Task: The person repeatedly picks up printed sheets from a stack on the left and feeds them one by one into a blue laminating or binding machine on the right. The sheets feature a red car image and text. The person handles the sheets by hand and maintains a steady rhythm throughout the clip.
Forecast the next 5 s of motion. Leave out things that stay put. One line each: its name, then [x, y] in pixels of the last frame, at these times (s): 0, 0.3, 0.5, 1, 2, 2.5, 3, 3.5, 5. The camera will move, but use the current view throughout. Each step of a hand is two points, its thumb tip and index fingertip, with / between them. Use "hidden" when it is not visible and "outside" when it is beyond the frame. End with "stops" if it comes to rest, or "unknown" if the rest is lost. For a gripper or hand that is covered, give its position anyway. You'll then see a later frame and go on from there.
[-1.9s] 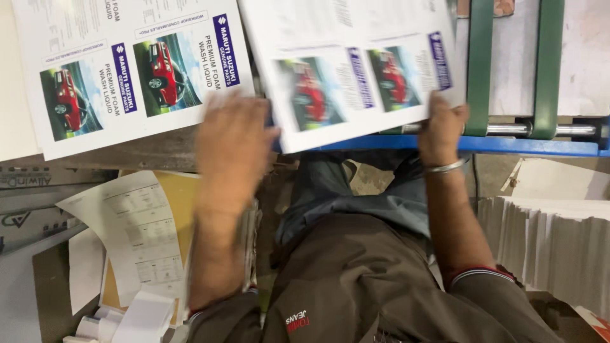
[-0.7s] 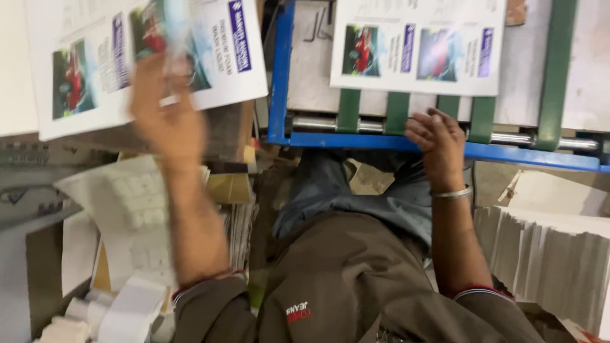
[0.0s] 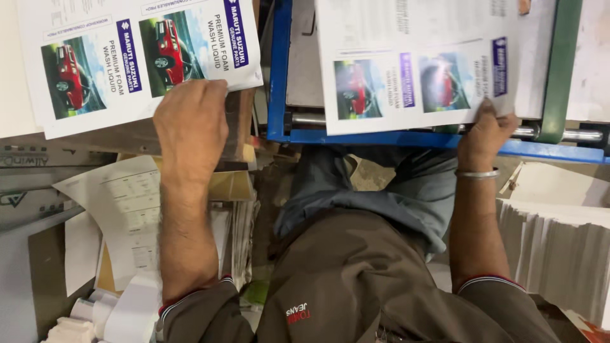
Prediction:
printed sheet with red car images: [417, 57] [442, 70] [424, 81] [426, 54] hidden hidden hidden hidden hidden
printed sheet with red car images: [141, 52] [137, 45] [114, 39] [118, 26] [451, 65] [429, 74] [387, 41] [387, 41] hidden
printed sheet with red car images: hidden hidden [235, 41] [235, 41] [151, 40] [130, 45] [87, 74] [343, 61] [431, 37]
printed sheet with red car images: hidden hidden hidden hidden hidden hidden [219, 51] [219, 51] [92, 49]
left hand: [223, 94]/[223, 84] [214, 79]/[200, 84] [199, 79]/[183, 73] [173, 72]/[167, 62] [225, 80]/[217, 84] [201, 85]/[178, 88] [156, 33]/[151, 43] [392, 260]/[412, 252] [200, 67]/[205, 59]
right hand: [485, 102]/[492, 90] [489, 149]/[495, 134] [475, 169]/[479, 157] [463, 129]/[455, 124] [498, 142]/[505, 132] [474, 161]/[478, 152] [445, 132]/[438, 123] [417, 90]/[425, 67] [445, 120]/[436, 112]

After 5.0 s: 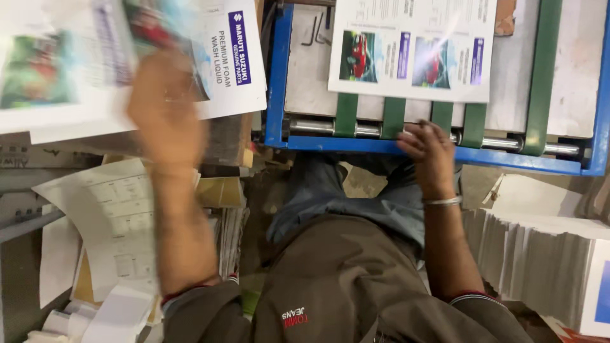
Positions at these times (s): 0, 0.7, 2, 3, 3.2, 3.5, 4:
printed sheet with red car images: [76, 57] [418, 68] [415, 33] hidden hidden hidden hidden
printed sheet with red car images: [219, 52] [135, 53] [130, 45] [418, 104] [410, 97] [405, 76] [414, 50]
printed sheet with red car images: hidden hidden hidden [132, 66] [125, 61] [118, 69] [65, 86]
left hand: [186, 75]/[191, 67] [218, 97]/[213, 95] [225, 80]/[224, 65] [192, 77]/[187, 87] [201, 78]/[192, 76] [210, 95]/[203, 89] [279, 79]/[279, 66]
right hand: [427, 125]/[419, 117] [480, 117]/[486, 105] [398, 138]/[389, 120] [466, 170]/[475, 155] [457, 156]/[464, 143] [461, 124]/[456, 120] [389, 128]/[378, 110]

